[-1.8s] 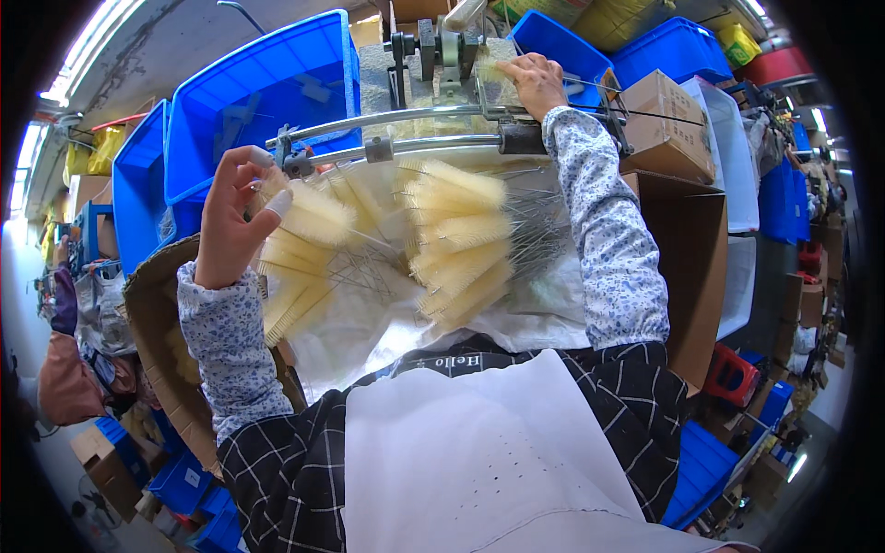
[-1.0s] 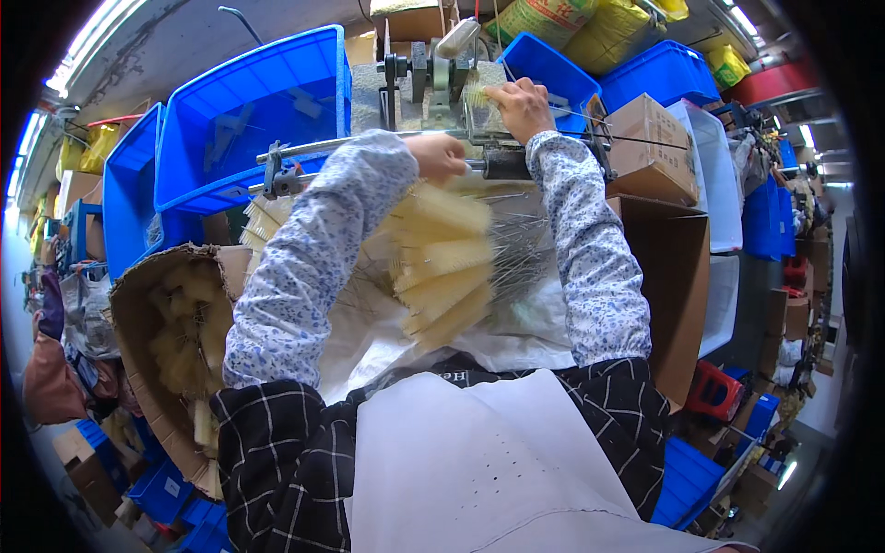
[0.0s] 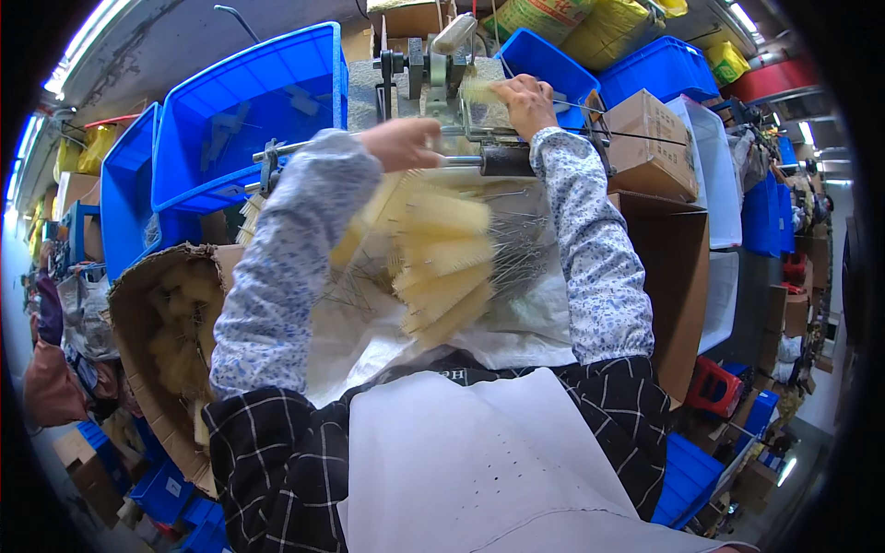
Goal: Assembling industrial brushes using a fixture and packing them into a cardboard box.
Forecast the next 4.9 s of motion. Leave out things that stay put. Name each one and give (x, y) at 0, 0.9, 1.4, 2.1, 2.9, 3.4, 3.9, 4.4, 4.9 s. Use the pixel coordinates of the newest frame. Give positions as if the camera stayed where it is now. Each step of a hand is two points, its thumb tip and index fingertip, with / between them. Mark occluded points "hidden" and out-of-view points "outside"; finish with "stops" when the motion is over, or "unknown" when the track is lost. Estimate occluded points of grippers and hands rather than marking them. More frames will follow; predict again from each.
sliding metal carriage with black grip: (510, 159) (519, 159) (466, 156) (523, 163) stops
cream bristle brush with wire stem: (484, 90) (497, 91) (445, 87) (501, 90) (514, 90) hidden hidden hidden hidden
cream bristle brush with wire stem: (376, 205) (297, 216) (282, 221) (191, 226) (322, 237) (488, 181) (503, 103) (491, 98) (488, 88)
left hand: (441, 162)/(436, 148) (273, 190)/(266, 158) (257, 195)/(247, 162) (123, 209)/(115, 173) (250, 192)/(250, 129) (422, 164)/(397, 86) (488, 236)/(470, 181) (469, 290)/(464, 223) (279, 332)/(256, 298)
right hand: (515, 100)/(494, 85) (539, 115)/(551, 94) (486, 108)/(493, 91) (542, 114)/(545, 100) (578, 97)/(576, 95) (573, 194)/(548, 174) (519, 118)/(510, 101) (511, 107)/(500, 93) (508, 98)/(494, 80)

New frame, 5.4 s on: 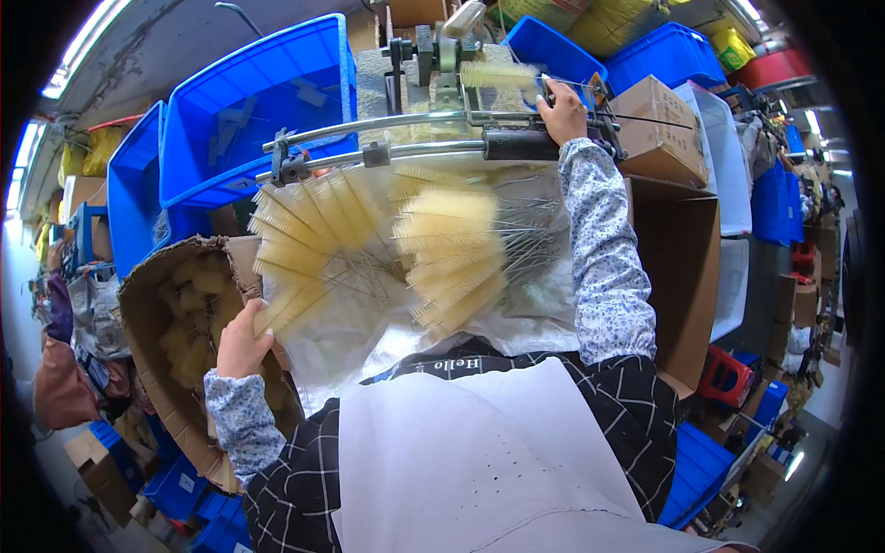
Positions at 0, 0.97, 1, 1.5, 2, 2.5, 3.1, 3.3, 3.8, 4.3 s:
sliding metal carriage with black grip: (521, 142) (530, 142) (529, 142) (531, 145) (531, 145) (531, 145) (531, 145) (536, 144) (453, 141) (510, 144)
cream bristle brush with wire stem: (498, 75) (505, 72) (505, 73) (542, 86) (459, 202) (459, 202) (459, 202) (459, 202) hidden hidden
cream bristle brush with wire stem: (290, 307) (183, 299) (173, 301) (371, 182) (498, 90) (495, 82) (502, 76) (507, 74) (433, 73) (485, 75)
cream bristle brush with wire stem: hidden hidden hidden hidden hidden hidden (285, 231) (209, 214) (221, 165) (231, 169)
left hand: (272, 337)/(261, 303) (142, 326)/(129, 291) (124, 334)/(111, 295) (294, 188)/(301, 130) (365, 206)/(357, 168) (344, 216)/(333, 186) (253, 235)/(257, 208) (163, 238)/(156, 208) (138, 205)/(126, 172) (154, 204)/(148, 169)
right hand: (537, 97)/(545, 79) (540, 95)/(544, 79) (546, 95)/(550, 80) (596, 112)/(587, 106) (514, 110)/(503, 92) (522, 95)/(508, 79) (537, 95)/(537, 67) (548, 102)/(556, 80) (474, 93)/(481, 73) (528, 98)/(533, 80)

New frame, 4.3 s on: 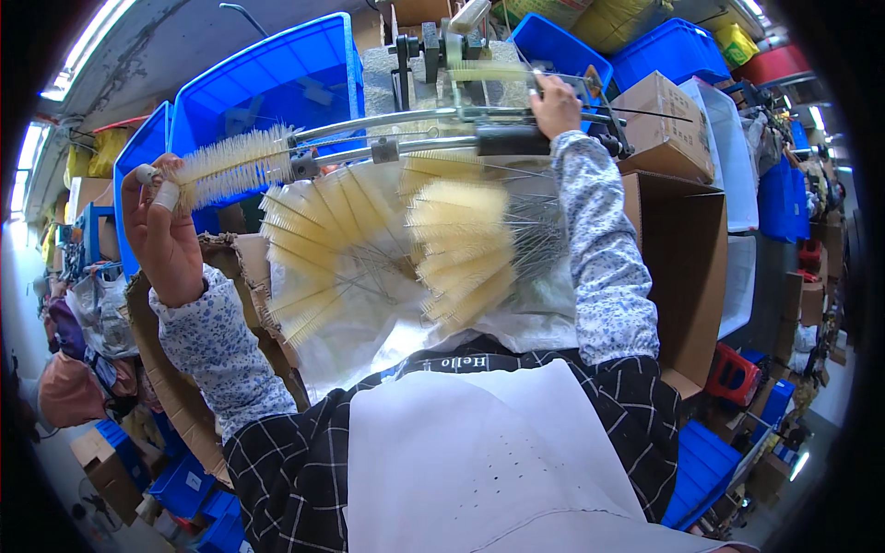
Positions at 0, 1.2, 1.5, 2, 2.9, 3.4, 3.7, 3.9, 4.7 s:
sliding metal carriage with black grip: (514, 140) (527, 140) (527, 140) (527, 140) (487, 137) (490, 139) (546, 138) (536, 139) (536, 139)
cream bristle brush with wire stem: (235, 166) (503, 84) (497, 82) (496, 76) (466, 71) (469, 71) (519, 71) (514, 72) (451, 171)
cream bristle brush with wire stem: hidden hidden hidden (342, 219) (259, 177) (257, 145) (254, 138) (322, 125) (512, 85)
left hand: (158, 201)/(153, 166) (364, 212)/(382, 179) (341, 229)/(356, 197) (320, 230)/(337, 200) (218, 179)/(213, 132) (191, 170)/(175, 128) (180, 157)/(173, 118) (257, 121)/(256, 80) (341, 192)/(329, 164)
right hand: (532, 94)/(538, 77) (532, 97)/(521, 82) (523, 92)/(512, 79) (524, 87)/(507, 73) (508, 89)/(513, 73) (506, 90)/(510, 74) (564, 86)/(567, 76) (579, 74)/(579, 67) (524, 96)/(514, 82)

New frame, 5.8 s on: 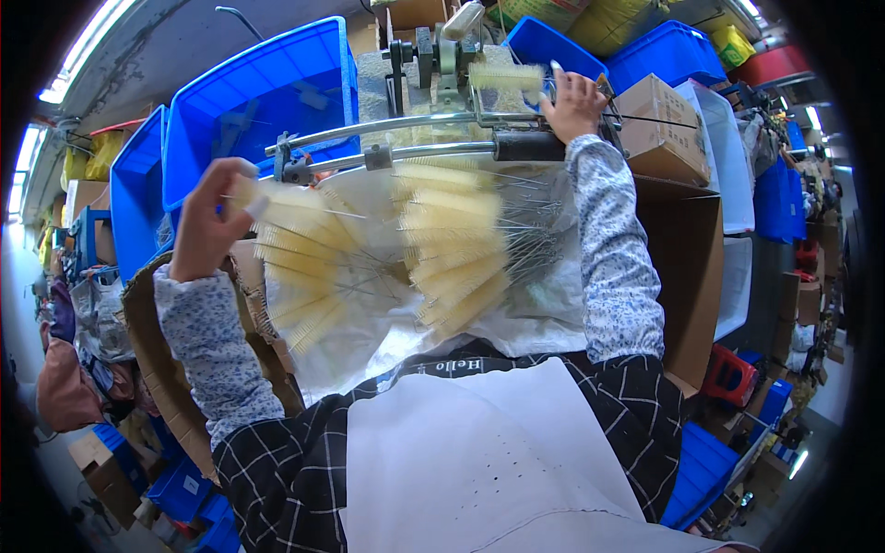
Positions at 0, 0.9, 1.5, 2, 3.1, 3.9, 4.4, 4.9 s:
sliding metal carriage with black grip: (528, 144) (453, 143) (527, 145) (527, 145) (527, 145) (451, 143) (480, 144) (522, 148)
cream bristle brush with wire stem: (505, 76) (434, 74) (510, 76) hidden (472, 169) stops
cream bristle brush with wire stem: (283, 205) (218, 169) (301, 140) (471, 160) (490, 76) (441, 75) (468, 73) (508, 76)
cream bristle brush with wire stem: hidden hidden hidden hidden (292, 237) (197, 222) (199, 200) (290, 140)
left hand: (260, 206)/(254, 174) (155, 186)/(134, 157) (218, 148)/(210, 103) (456, 170)/(451, 127) (262, 239)/(260, 214) (134, 222)/(127, 190) (127, 207)/(117, 177) (208, 136)/(217, 103)
right hand: (545, 94)/(546, 71) (480, 94)/(485, 78) (567, 83)/(567, 79) (497, 169)/(472, 161) (516, 84)/(498, 65) (485, 96)/(490, 75) (511, 97)/(517, 78) (577, 87)/(571, 81)

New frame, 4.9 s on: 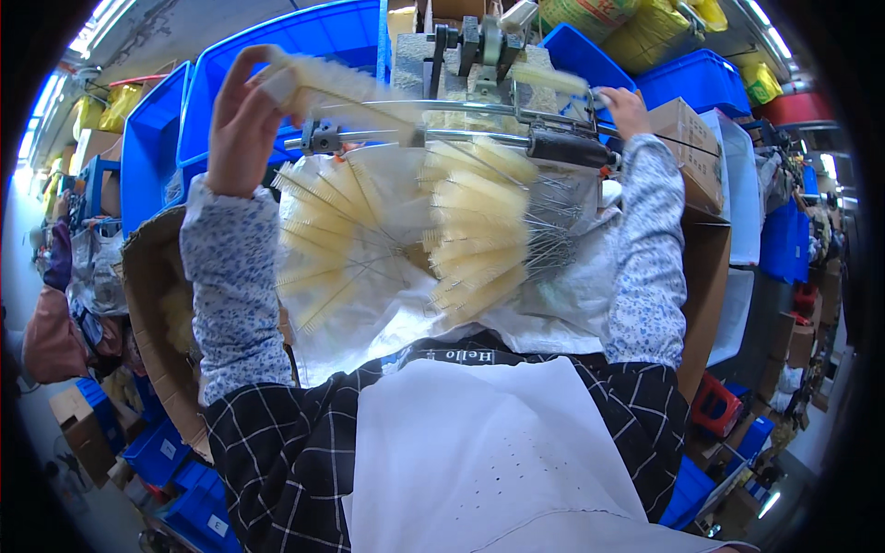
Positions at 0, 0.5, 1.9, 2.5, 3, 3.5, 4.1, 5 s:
sliding metal carriage with black grip: (568, 147) (568, 147) (568, 147) (572, 143) (488, 132) (544, 140) (564, 145) (564, 145)
cream bristle brush with wire stem: (348, 97) (487, 121) (534, 83) (544, 78) (466, 65) (524, 73) (578, 90) (502, 157)
cream bristle brush with wire stem: hidden hidden (244, 177) (238, 169) (229, 157) (193, 163) (354, 93) (535, 85)
left hand: (266, 77)/(278, 48) (469, 121)/(457, 91) (213, 173)/(207, 139) (194, 163)/(188, 130) (178, 155)/(170, 121) (134, 170)/(130, 138) (274, 69)/(289, 39) (345, 207)/(367, 183)
right hand: (612, 100)/(607, 93) (518, 127)/(498, 123) (559, 98)/(548, 83) (582, 108)/(593, 90) (509, 90)/(514, 76) (562, 102)/(568, 87) (626, 124)/(619, 116) (561, 101)/(552, 85)

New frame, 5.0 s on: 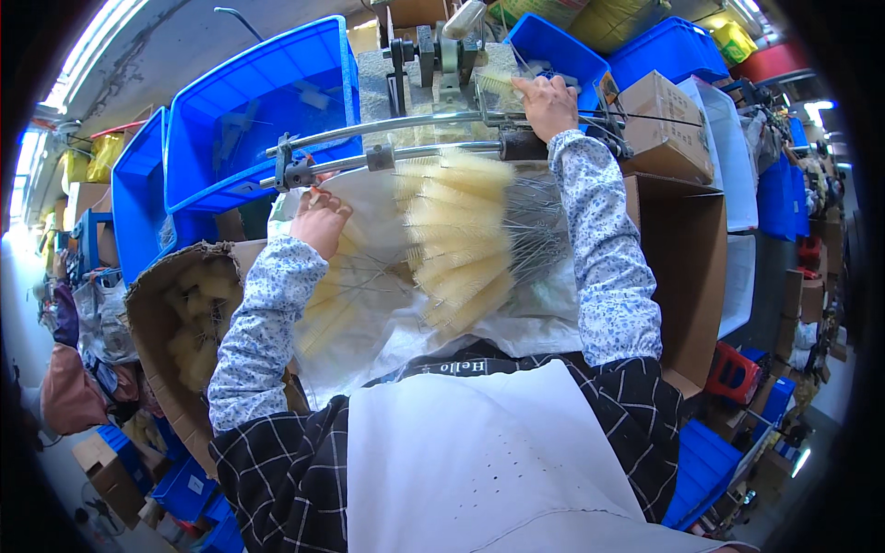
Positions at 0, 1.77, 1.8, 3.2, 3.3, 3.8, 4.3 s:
sliding metal carriage with black grip: (527, 142) (434, 145) (435, 145) (525, 143) stops
cream bristle brush with wire stem: (499, 84) (420, 76) (422, 76) (473, 163) stops
cream bristle brush with wire stem: (346, 235) (234, 175) (239, 172) (462, 101) (512, 82) (499, 81) (494, 77)
left hand: (328, 238)/(346, 211) (176, 180)/(163, 145) (176, 179)/(163, 143) (388, 196)/(366, 145) (327, 242)/(316, 203) (289, 281)/(287, 253) (296, 277)/(297, 248)
right hand: (527, 97)/(515, 82) (467, 95)/(473, 75) (465, 95)/(470, 76) (503, 123)/(492, 107) (531, 102)/(521, 85) (526, 99)/(515, 83) (523, 87)/(507, 71)

